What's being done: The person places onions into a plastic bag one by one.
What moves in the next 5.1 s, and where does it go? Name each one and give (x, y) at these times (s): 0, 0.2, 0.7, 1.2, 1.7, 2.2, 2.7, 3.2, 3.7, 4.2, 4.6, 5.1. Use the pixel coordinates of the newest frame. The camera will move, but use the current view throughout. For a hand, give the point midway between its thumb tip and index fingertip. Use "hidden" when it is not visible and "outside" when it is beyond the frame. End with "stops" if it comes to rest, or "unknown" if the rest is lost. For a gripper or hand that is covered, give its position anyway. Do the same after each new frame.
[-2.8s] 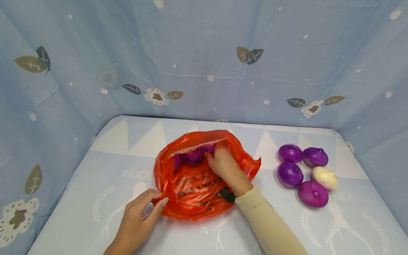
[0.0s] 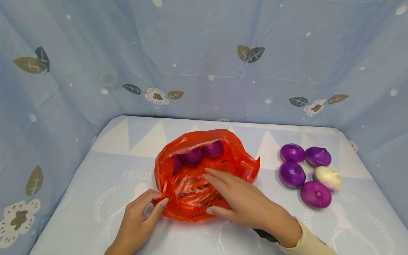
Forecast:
magenta onion: (316, 195) (316, 195) (316, 195) (314, 194) (313, 194) (313, 195) (311, 200) (311, 199) (309, 199) (308, 200) (304, 198) (294, 197)
right hand: (203, 194) (211, 203) (244, 206) (277, 192) (303, 193) (306, 196) (306, 198) (306, 195) (303, 197) (303, 197) (298, 196) (288, 194)

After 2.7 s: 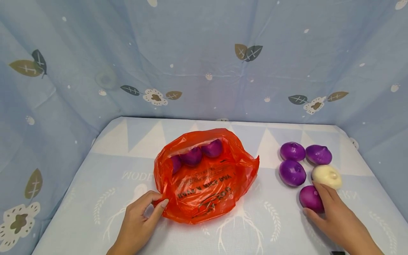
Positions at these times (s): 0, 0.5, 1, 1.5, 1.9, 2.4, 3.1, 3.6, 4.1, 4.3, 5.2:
magenta onion: (312, 198) (312, 198) (310, 198) (309, 198) (304, 196) (295, 196) (272, 193) (229, 191) (191, 182) (186, 181) (183, 179)
right hand: (307, 197) (307, 194) (303, 196) (304, 196) (298, 195) (288, 193) (264, 193) (221, 191) (187, 182) (182, 181) (177, 179)

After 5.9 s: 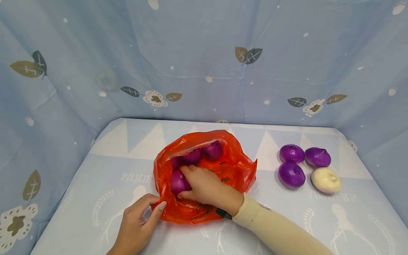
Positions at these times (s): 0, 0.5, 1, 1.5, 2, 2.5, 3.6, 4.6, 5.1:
right hand: (177, 185) (176, 188) (175, 189) (177, 189) (184, 194) (208, 192) (286, 183) (293, 176) (289, 175)

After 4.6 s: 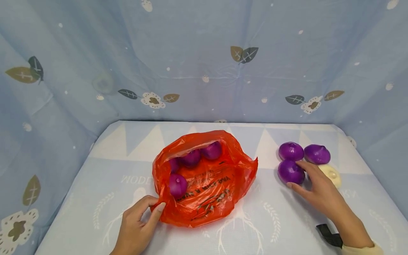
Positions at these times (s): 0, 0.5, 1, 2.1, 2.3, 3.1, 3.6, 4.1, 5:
violet onion: (291, 173) (289, 172) (290, 172) (290, 173) (290, 173) (290, 174) (285, 179) (279, 184) (269, 191)
right hand: (292, 173) (288, 173) (289, 173) (289, 174) (289, 174) (290, 174) (283, 180) (277, 185) (268, 193)

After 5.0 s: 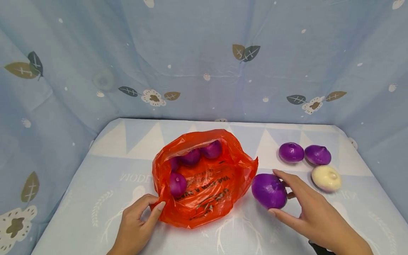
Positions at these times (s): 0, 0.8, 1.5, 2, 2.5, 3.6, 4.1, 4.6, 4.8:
violet onion: (269, 191) (237, 190) (205, 182) (199, 177) stops
right hand: (268, 193) (235, 195) (200, 184) (195, 178) (194, 179) (193, 178) (194, 177) (195, 178) (196, 179)

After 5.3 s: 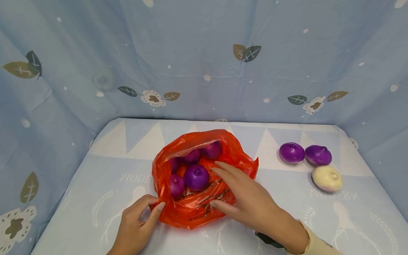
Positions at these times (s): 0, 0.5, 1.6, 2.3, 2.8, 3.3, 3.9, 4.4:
white onion: (327, 178) (327, 178) (327, 178) (326, 178) (326, 177) (325, 175) (313, 176) (276, 186)
right hand: (209, 187) (238, 191) (313, 169) (321, 176) (326, 174) (323, 172) (309, 175) (273, 188)

